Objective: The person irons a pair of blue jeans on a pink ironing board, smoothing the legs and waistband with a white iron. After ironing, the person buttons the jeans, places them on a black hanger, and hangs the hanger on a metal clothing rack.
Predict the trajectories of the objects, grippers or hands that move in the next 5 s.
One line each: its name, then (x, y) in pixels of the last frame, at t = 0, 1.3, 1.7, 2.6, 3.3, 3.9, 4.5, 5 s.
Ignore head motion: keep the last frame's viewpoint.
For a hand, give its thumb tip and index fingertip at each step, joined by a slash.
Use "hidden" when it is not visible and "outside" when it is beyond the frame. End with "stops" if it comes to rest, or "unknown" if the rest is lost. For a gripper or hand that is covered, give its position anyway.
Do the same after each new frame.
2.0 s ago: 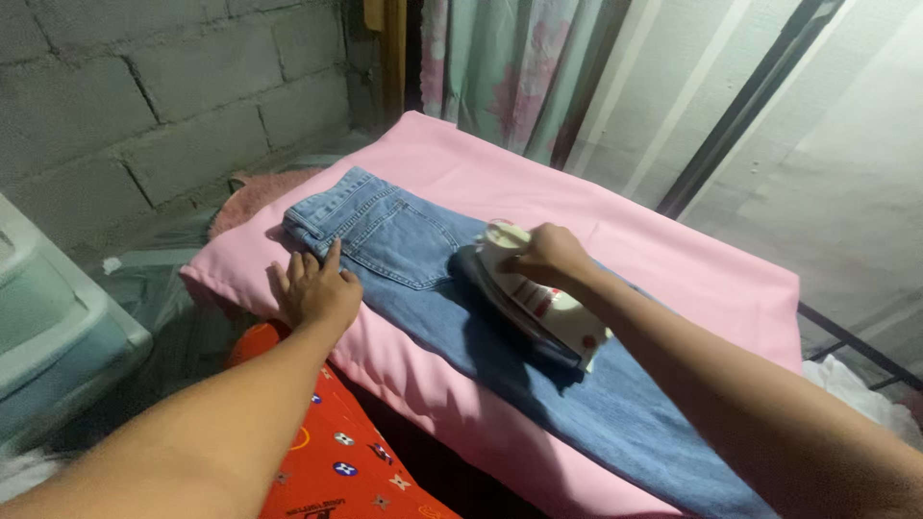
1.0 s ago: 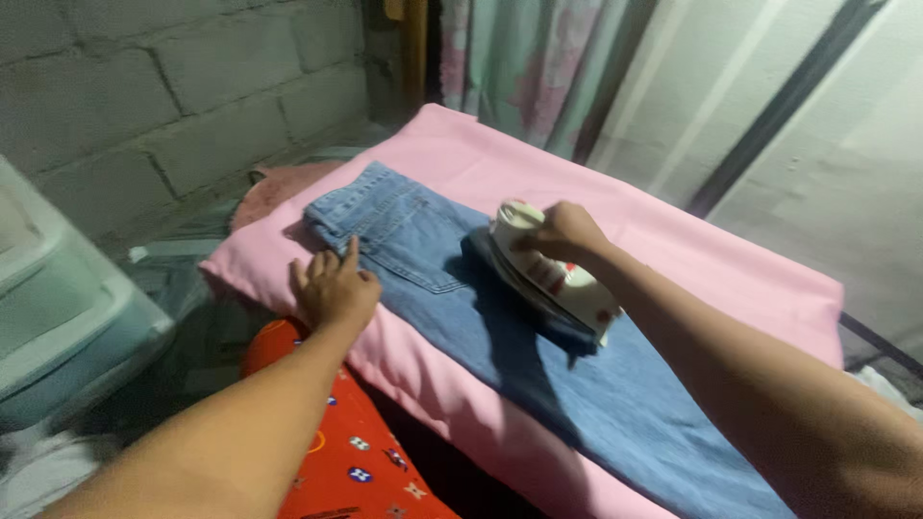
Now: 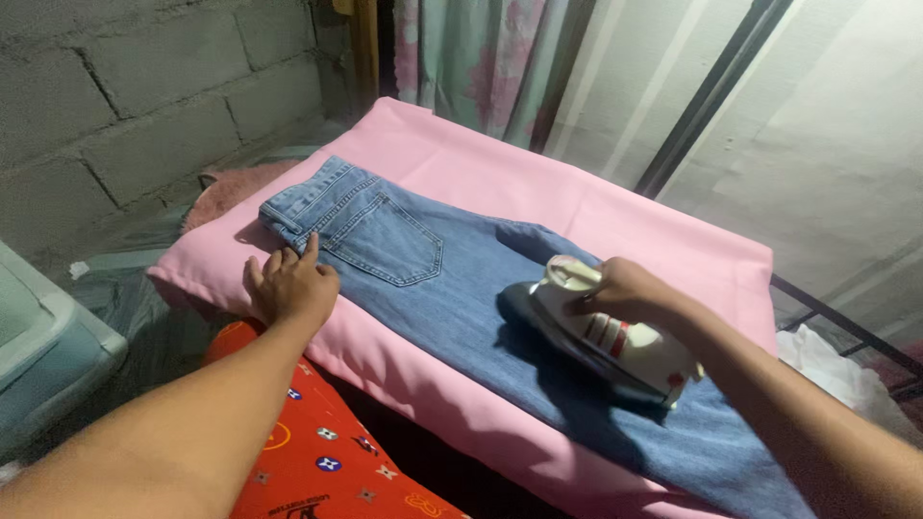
white clothes iron: (606, 334) (506, 314) (558, 337) (417, 241) (535, 283) (613, 363) (578, 345) (495, 310)
blue jeans: (498, 306) (498, 306) (498, 306) (498, 306) (498, 306) (498, 306) (484, 304) (464, 307)
left hand: (320, 267)/(314, 235) (321, 268)/(292, 231) (320, 267)/(295, 229) (336, 257)/(298, 233) (340, 265)/(305, 238) (325, 264)/(301, 235) (312, 219)/(280, 210) (299, 208)/(270, 179)
right hand: (573, 310)/(590, 303) (471, 301)/(490, 285) (518, 320)/(525, 298) (380, 212)/(412, 203) (501, 249)/(527, 252) (578, 335)/(587, 318) (543, 324)/(552, 305) (456, 283)/(481, 264)

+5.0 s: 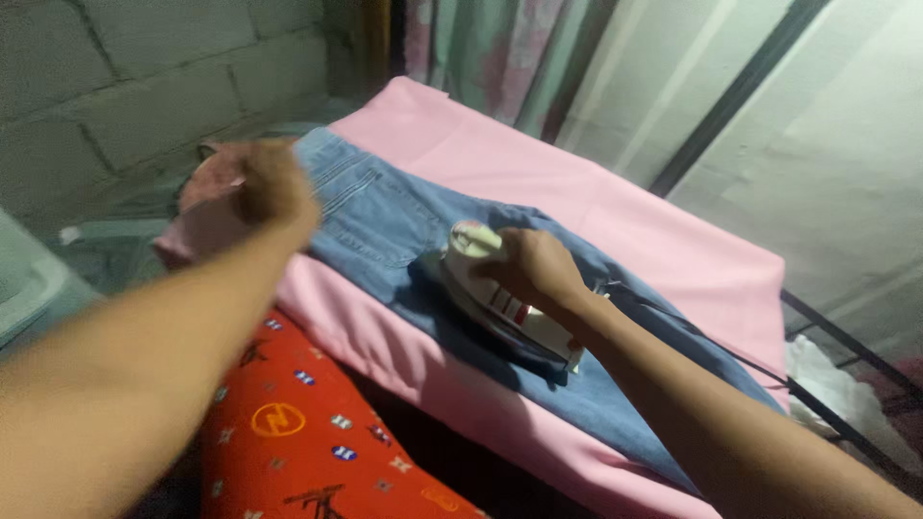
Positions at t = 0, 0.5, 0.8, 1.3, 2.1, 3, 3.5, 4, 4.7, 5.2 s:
white clothes iron: (508, 300) (537, 271) (591, 341) (490, 291) (616, 310) (472, 265) (602, 343) (508, 288) (548, 288) (601, 333)
left hand: (309, 185)/(280, 153) (359, 239)/(340, 199) (356, 240)/(340, 199) (335, 226)/(332, 210) (339, 234)/(336, 210) (334, 235)/(330, 210) stops
right hand: (471, 270)/(495, 253) (507, 229)/(530, 222) (554, 304)/(567, 286) (462, 271)/(472, 245) (593, 269)/(612, 262) (439, 240)/(451, 216) (569, 311)/(578, 285) (478, 258)/(499, 247) (520, 250)/(543, 243) (562, 299)/(569, 282)

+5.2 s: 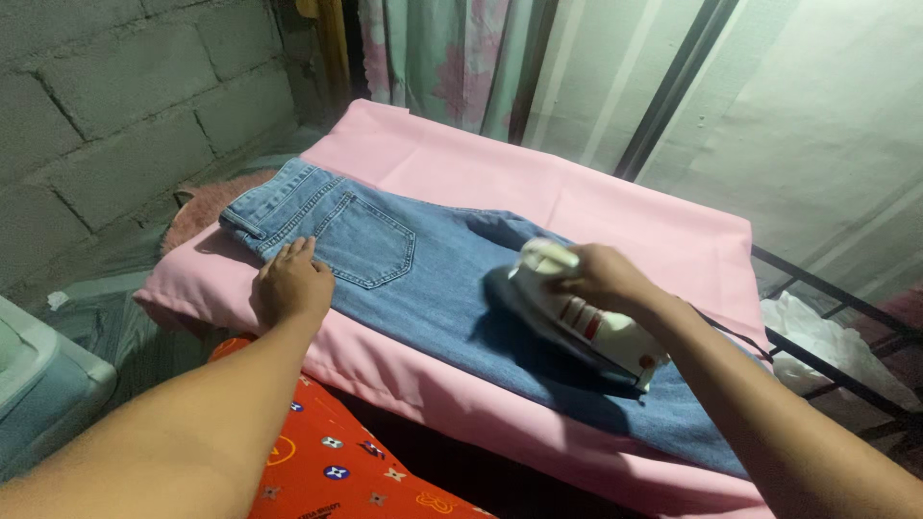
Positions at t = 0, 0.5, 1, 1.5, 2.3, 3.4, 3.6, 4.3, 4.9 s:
white clothes iron: (583, 317) (455, 293) (502, 305) (631, 283) (709, 199) (721, 207) stops
blue jeans: (473, 297) (473, 297) (473, 297) (473, 297) (473, 297) (507, 296) (526, 294) (580, 337) (636, 125)
left hand: (315, 261)/(309, 236) (316, 261)/(309, 237) (316, 263)/(311, 240) (316, 260)/(311, 238) (319, 264)/(316, 241) (316, 264)/(313, 240) (321, 263)/(315, 231) (440, 232)/(455, 231) (374, 90)/(392, 87)
right hand: (545, 290)/(551, 273) (430, 273)/(447, 249) (473, 276)/(485, 254) (626, 246)/(630, 224) (716, 234)/(734, 218) (590, 281)/(606, 261) (615, 293)/(612, 287) (751, 325)/(736, 305) (819, 183)/(830, 162)

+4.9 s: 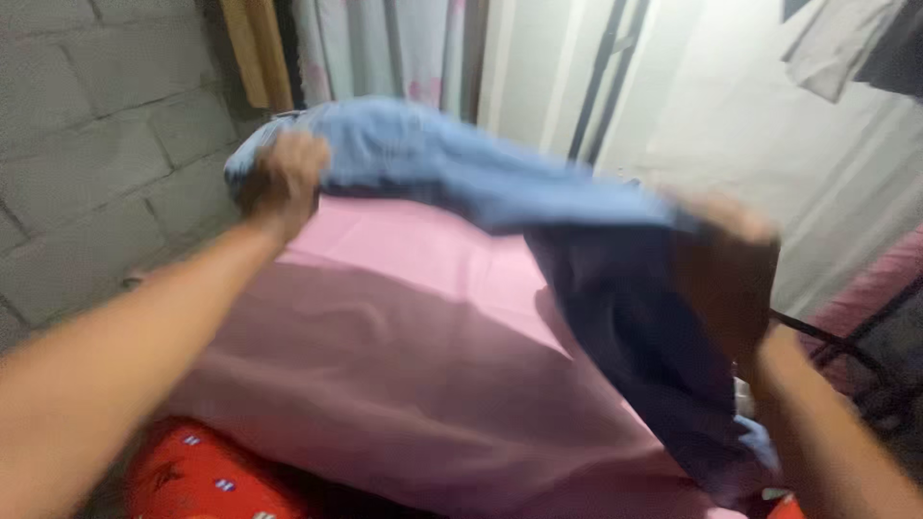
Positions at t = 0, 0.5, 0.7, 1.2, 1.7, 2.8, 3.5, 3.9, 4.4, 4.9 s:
white clothes iron: (608, 244) (608, 244) (608, 244) (608, 244) (606, 250) (365, 294) (428, 347) (396, 334) (373, 319) (374, 303)
blue jeans: (498, 187) (466, 335) (443, 339) (456, 349) (360, 315) stops
left hand: (305, 168)/(321, 165) (289, 332)/(313, 321) (281, 330)/(290, 319) (331, 349)/(328, 318) (321, 336)/(323, 311) (285, 312)/(258, 284) stops
right hand: (668, 219)/(673, 202) (623, 415)/(588, 383) (591, 441)/(566, 413) (588, 369)/(606, 359) (612, 294)/(623, 279) (351, 268)/(380, 263) (441, 325)/(460, 330) (401, 330)/(414, 318) (376, 309)/(396, 305) (352, 283)/(380, 283)

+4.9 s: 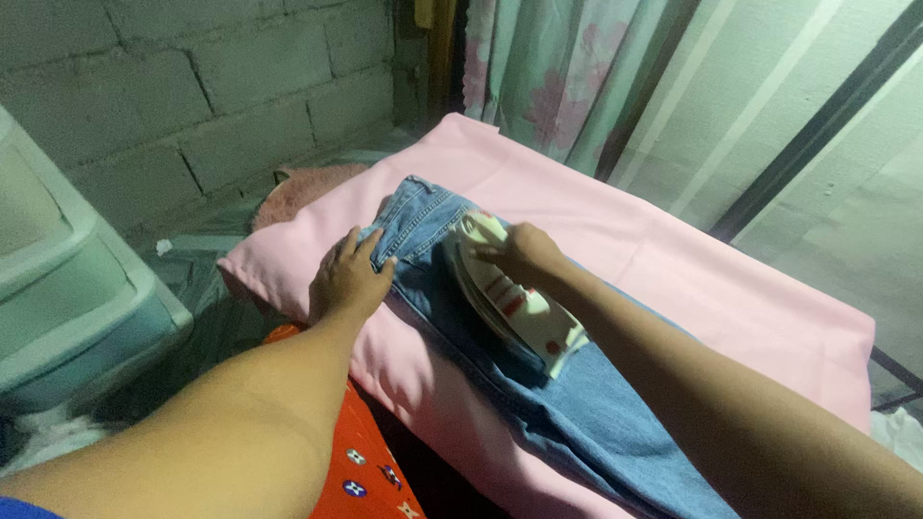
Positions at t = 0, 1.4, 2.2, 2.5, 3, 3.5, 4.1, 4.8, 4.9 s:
white clothes iron: (513, 294) (592, 335) (639, 350) (625, 392) (513, 303) (608, 378) (636, 360) (507, 278) (495, 268)
right hand: (475, 253)/(503, 260) (559, 284)/(576, 302) (610, 292)/(634, 312) (589, 362)/(595, 349) (482, 271)/(501, 267) (568, 339)/(574, 338) (609, 300)/(624, 316) (476, 230)/(504, 240) (468, 221)/(499, 229)

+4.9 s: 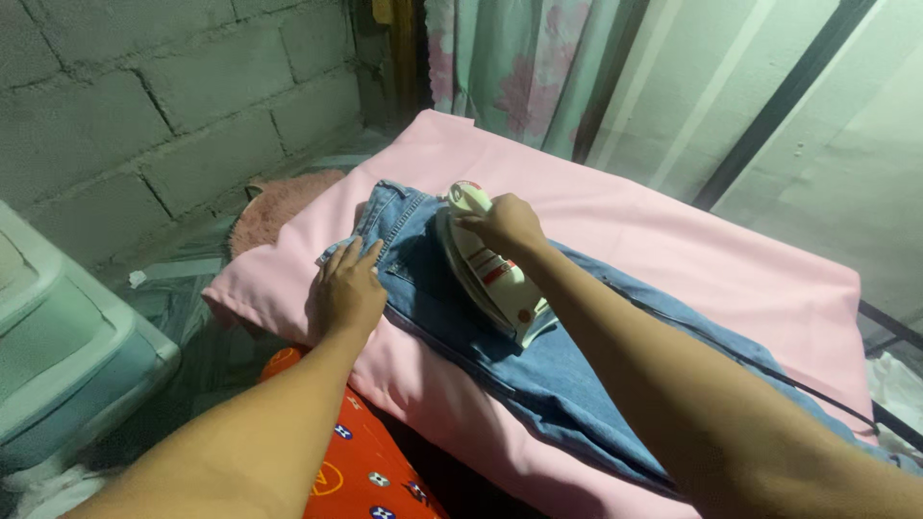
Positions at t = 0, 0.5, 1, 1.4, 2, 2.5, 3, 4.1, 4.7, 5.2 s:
white clothes iron: (493, 265) (617, 321) (634, 368) (511, 303) (686, 327) (828, 236) (895, 319) outside stops
blue jeans: (548, 350) (548, 350) (548, 350) (548, 350) (548, 350) (548, 350) (548, 350) (746, 299) (481, 307) (549, 346)
left hand: (375, 271)/(380, 241) (375, 274)/(381, 245) (373, 274)/(379, 243) (368, 274)/(375, 244) (373, 272)/(381, 245) (375, 275)/(382, 246) (376, 282)/(376, 244) (506, 16)/(512, 24) (297, 89)/(288, 108) (325, 215)/(298, 239)
right hand: (460, 221)/(493, 225) (587, 266)/(612, 279) (591, 327)/(600, 323) (478, 266)/(503, 265) (668, 275)/(677, 288) (870, 240)/(883, 228) (869, 353)/(869, 354) (885, 429)/(894, 406) (683, 353)/(691, 305) (755, 331)/(761, 311)

